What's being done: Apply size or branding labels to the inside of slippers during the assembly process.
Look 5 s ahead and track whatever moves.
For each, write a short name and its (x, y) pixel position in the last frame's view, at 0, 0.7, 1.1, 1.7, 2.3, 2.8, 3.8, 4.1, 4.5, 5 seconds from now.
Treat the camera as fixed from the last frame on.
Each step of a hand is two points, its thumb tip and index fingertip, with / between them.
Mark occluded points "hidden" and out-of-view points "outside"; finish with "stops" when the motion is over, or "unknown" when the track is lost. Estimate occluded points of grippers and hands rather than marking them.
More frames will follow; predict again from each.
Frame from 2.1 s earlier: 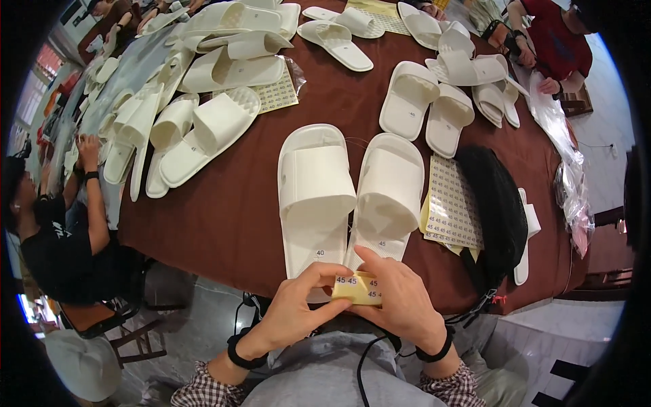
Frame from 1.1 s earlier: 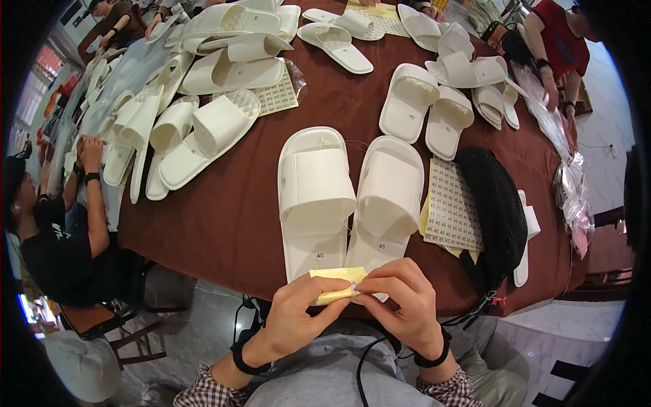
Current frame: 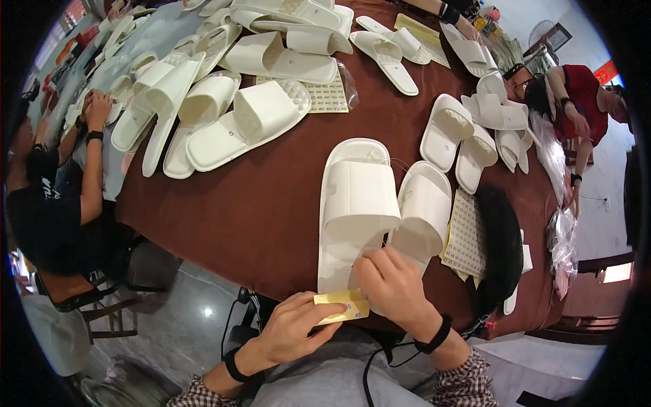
folded yellow size-sticker strip: (341, 306) (348, 303) (363, 279) (363, 256) (301, 237) (332, 254) (444, 310) (427, 304) stops
pair of large white slippers: (384, 216) (384, 216) (384, 216) (384, 216) (384, 216) (384, 216) (384, 216) (385, 227) (362, 232) (171, 107)
left hand: (337, 325)/(343, 307) (348, 322)/(352, 302) (360, 300)/(360, 281) (363, 274)/(359, 253) (293, 256)/(287, 232) (326, 273)/(317, 247) (370, 288)/(390, 247) (384, 264)/(401, 223) (360, 248)/(353, 242) (147, 126)/(162, 91)
right hand: (366, 274)/(363, 266) (370, 293)/(357, 262) (366, 290)/(358, 268) (364, 291)/(366, 266) (363, 298)/(356, 269) (367, 305)/(363, 277) (442, 303)/(448, 282) (427, 296)/(434, 281) stops

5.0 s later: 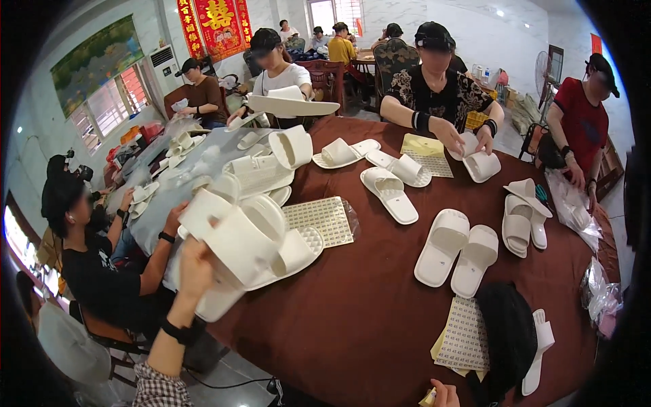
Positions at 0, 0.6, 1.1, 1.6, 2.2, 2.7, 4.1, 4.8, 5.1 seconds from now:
folded yellow size-sticker strip: (428, 398) hidden hidden hidden hidden (432, 398) (430, 391) (437, 386) (437, 387)
pair of large white slippers: (230, 242) (203, 234) stops
pair of white slippers: (457, 253) (457, 253) (457, 253) (457, 253) (457, 253) (457, 253) (459, 253) (349, 185) (340, 151)
white slide slipper: (345, 153) (345, 153) (357, 157) (349, 143) (322, 141) (309, 128) hidden hidden hidden
left hand: (213, 252)/(223, 232) (348, 186)/(346, 181) (341, 153)/(338, 152) (334, 143)/(335, 143) (324, 134)/(327, 135) (349, 205)/(346, 183) (474, 267)/(467, 246) (376, 192)/(368, 184) (361, 157)/(352, 154)

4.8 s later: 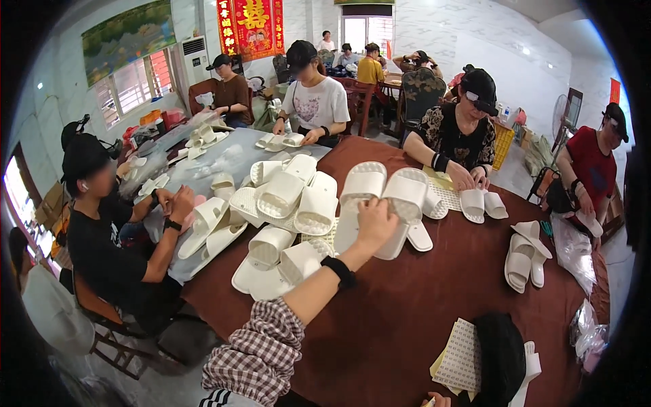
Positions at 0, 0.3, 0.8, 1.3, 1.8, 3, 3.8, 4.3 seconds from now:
folded yellow size-sticker strip: (429, 403) (429, 404) (428, 406) outside (422, 406) outside outside (394, 398)
pair of white slippers: (380, 208) (371, 172) (351, 158) (351, 158) (351, 158) hidden hidden hidden
white textured slipper, right foot: (418, 235) (418, 235) (418, 235) (418, 235) (418, 235) (366, 374) (372, 375) (361, 380)
white textured slipper, left foot: (434, 203) (434, 203) (434, 203) (434, 203) (434, 203) (422, 337) (423, 336) (372, 341)
left hand: (394, 216)/(388, 207) (382, 180)/(373, 176) (376, 197)/(369, 193) (404, 245)/(404, 242) (414, 267)/(413, 249) (333, 376)/(347, 368) (396, 337)/(418, 327) (359, 376)/(365, 359)
right hand: (429, 401)/(433, 393) (433, 406)/(434, 399) (431, 406)/(435, 400) (431, 404)/(435, 395) (424, 403)/(433, 393) outside/(438, 399) outside/(413, 386) (384, 399)/(397, 379)

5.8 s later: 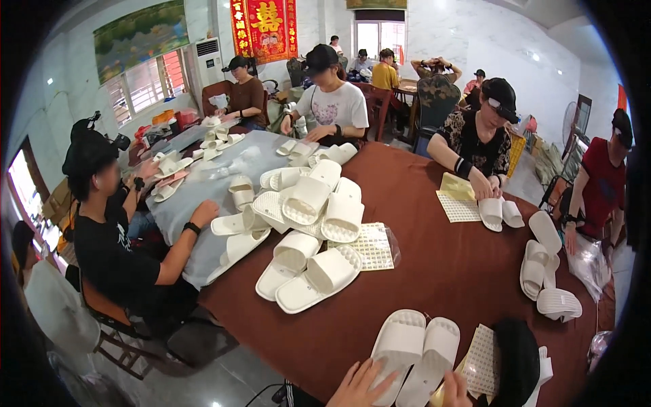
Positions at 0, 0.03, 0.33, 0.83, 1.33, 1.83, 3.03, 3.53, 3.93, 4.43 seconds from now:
folded yellow size-sticker strip: (438, 396) (434, 399) (430, 402) (439, 404) (416, 399) (393, 392) (394, 403) (391, 403) (389, 399) outside
left hand: outside/(395, 372) outside/(398, 373) outside/(415, 384) outside/(412, 384) outside/(414, 392) (381, 391)/(390, 378) outside/(399, 393) outside/(395, 396) outside/(393, 394) outside
right hand: (439, 395)/(450, 371) (434, 401)/(445, 378) outside/(435, 385) outside/(443, 382) outside/(427, 386) outside/(435, 391) outside/(417, 400) outside/(414, 406) (408, 403)/(413, 398) (435, 386)/(438, 383)

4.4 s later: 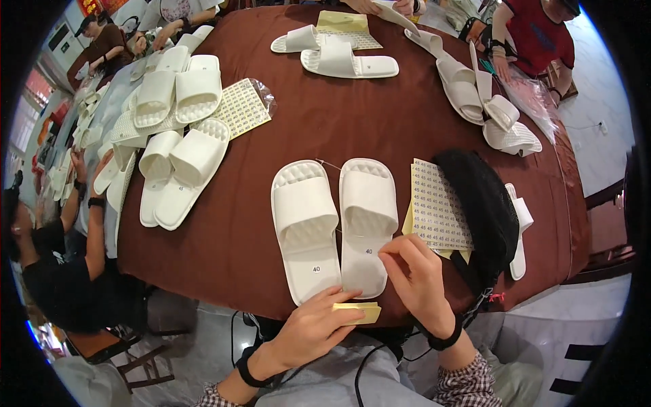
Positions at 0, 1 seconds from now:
right hand: (385, 256)/(387, 252) (382, 275)/(377, 257)

